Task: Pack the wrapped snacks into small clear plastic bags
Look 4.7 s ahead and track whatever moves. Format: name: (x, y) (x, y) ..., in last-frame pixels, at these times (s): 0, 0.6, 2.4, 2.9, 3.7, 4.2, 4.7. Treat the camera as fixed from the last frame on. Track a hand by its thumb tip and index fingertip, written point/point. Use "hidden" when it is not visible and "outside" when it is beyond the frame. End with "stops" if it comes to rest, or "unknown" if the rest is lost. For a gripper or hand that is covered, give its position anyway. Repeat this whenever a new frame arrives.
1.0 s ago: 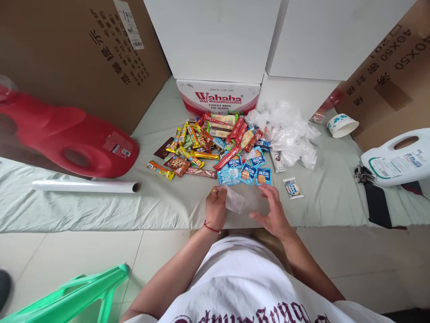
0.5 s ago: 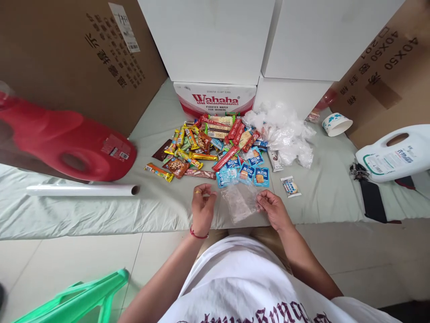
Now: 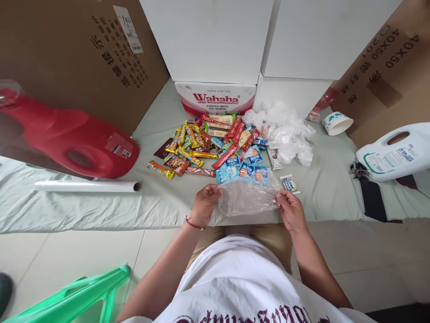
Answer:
clear plastic bag: (247, 198) (250, 196) (229, 201) (243, 201) (229, 205) (236, 203) (252, 201)
left hand: (224, 189)/(219, 188) (228, 182)/(220, 180) (191, 169)/(189, 171) (222, 203)/(224, 195) (206, 208)/(218, 191) (215, 209)/(220, 203) (241, 206)/(228, 183)
right hand: (277, 193)/(278, 195) (243, 218)/(241, 208) (262, 174)/(262, 179) (265, 170)/(264, 173) (241, 209)/(231, 206) (240, 213)/(237, 196) (238, 212)/(235, 193)

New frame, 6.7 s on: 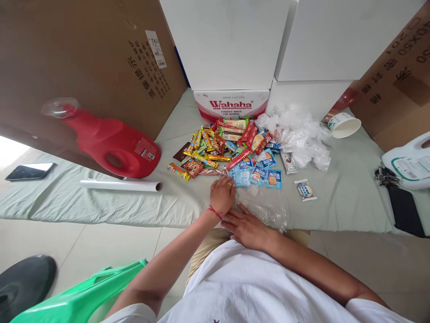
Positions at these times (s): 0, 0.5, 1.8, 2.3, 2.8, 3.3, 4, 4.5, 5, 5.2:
clear plastic bag: (257, 208) (243, 208) hidden (251, 206) (252, 207) (244, 210) (242, 211) (241, 214) (238, 207) (235, 200)
green-ended wrapped snack bars: (234, 125) (234, 125) (230, 124) (230, 125) (243, 149) (240, 195) (241, 196) (240, 197) (244, 194) (244, 194)
right hand: (230, 236)/(219, 226) (250, 198)/(248, 185) (238, 127)/(236, 118) (236, 130)/(234, 122) (239, 160)/(240, 148) (244, 201)/(244, 189) (246, 204)/(244, 189) (245, 206)/(241, 187) (260, 215)/(255, 215) (255, 189)/(254, 192)

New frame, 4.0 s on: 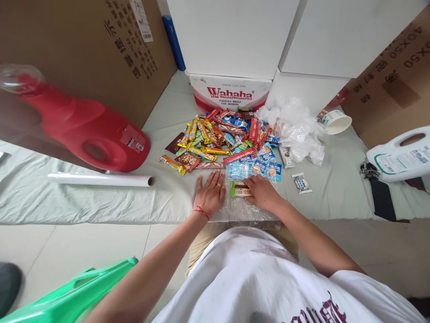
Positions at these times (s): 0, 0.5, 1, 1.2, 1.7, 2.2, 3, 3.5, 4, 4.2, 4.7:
clear plastic bag: (242, 205) (242, 207) (239, 201) (237, 194) (241, 186) (247, 185) (247, 183) (243, 187) (237, 188) (237, 189) (252, 188)
green-ended wrapped snack bars: (242, 190) (241, 191) (246, 188) (246, 188) (246, 188) (250, 187) (252, 187) (244, 187) (241, 187) (241, 188) (248, 187)
left hand: (223, 187)/(225, 173) (222, 186)/(223, 172) (209, 187)/(214, 180) (203, 204)/(216, 185) (208, 191)/(207, 196) (245, 202)/(251, 192) (242, 191)/(245, 182) (237, 192)/(239, 191) (218, 177)/(212, 174) (220, 181)/(218, 181) (245, 193)/(246, 192)
right hand: (246, 198)/(243, 183) (246, 200)/(242, 181) (262, 208)/(256, 208) (256, 183)/(254, 186) (258, 176)/(261, 179) (261, 168)/(261, 174) (250, 159)/(248, 154) (253, 198)/(249, 198) (248, 210)/(255, 209) (247, 207)/(255, 208) (264, 178)/(265, 175)

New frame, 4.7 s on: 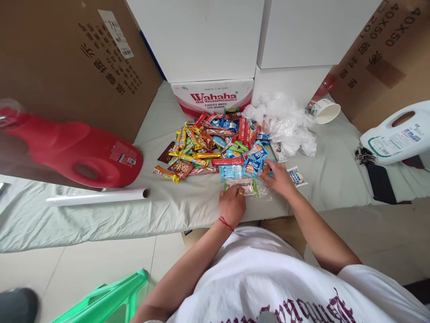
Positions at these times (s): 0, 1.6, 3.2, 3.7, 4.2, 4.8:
clear plastic bag: (246, 188) (255, 188) hidden (329, 115) stops
green-ended wrapped snack bars: (243, 188) (255, 188) hidden (329, 115) stops
clear plastic bag: hidden hidden hidden hidden (315, 152) (262, 192)
left hand: (240, 195)/(242, 193) (266, 209)/(274, 206) unknown
right hand: (257, 177)/(259, 173) (272, 188)/(267, 194) unknown

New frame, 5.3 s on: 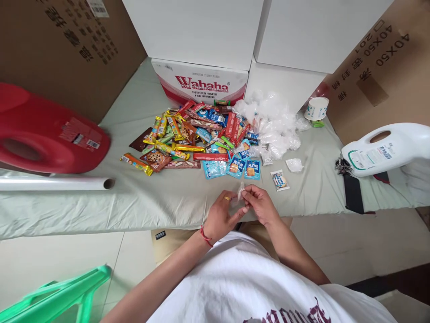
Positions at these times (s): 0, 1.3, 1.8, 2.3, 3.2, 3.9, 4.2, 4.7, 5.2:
clear plastic bag: (241, 191) (222, 198) (227, 200) (238, 194) (246, 189) (246, 194) (239, 196) (231, 201) (227, 193)
left hand: (244, 207)/(240, 202) (207, 181)/(216, 191) unknown
right hand: (240, 192)/(242, 196) (227, 200)/(230, 199) (238, 185)/(242, 189) (255, 179)/(258, 182) (252, 204)/(252, 206) (258, 185)/(257, 187) (271, 183)/(273, 187) (224, 184)/(222, 173) (227, 176)/(225, 178)

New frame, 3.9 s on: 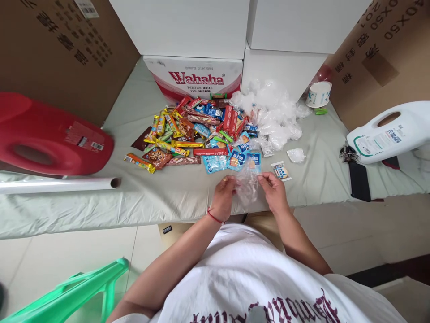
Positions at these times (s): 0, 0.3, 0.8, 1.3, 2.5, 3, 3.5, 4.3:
clear plastic bag: (247, 187) (240, 188) (231, 194) (227, 186) (221, 194) (225, 196) (223, 195) (223, 193)
left hand: (237, 176)/(235, 183) (205, 169)/(204, 181) (212, 171)/(214, 183) (208, 167)/(212, 173) (203, 179)/(204, 177) (212, 196)/(208, 202) (211, 191)/(203, 189) (194, 182)/(187, 178)
right hand: (259, 177)/(258, 179) (272, 175)/(274, 179) (223, 177)/(221, 167) (226, 169)/(224, 171) (208, 222)/(207, 223) (200, 221)/(196, 220) (237, 184)/(241, 180) (259, 183)/(261, 183)

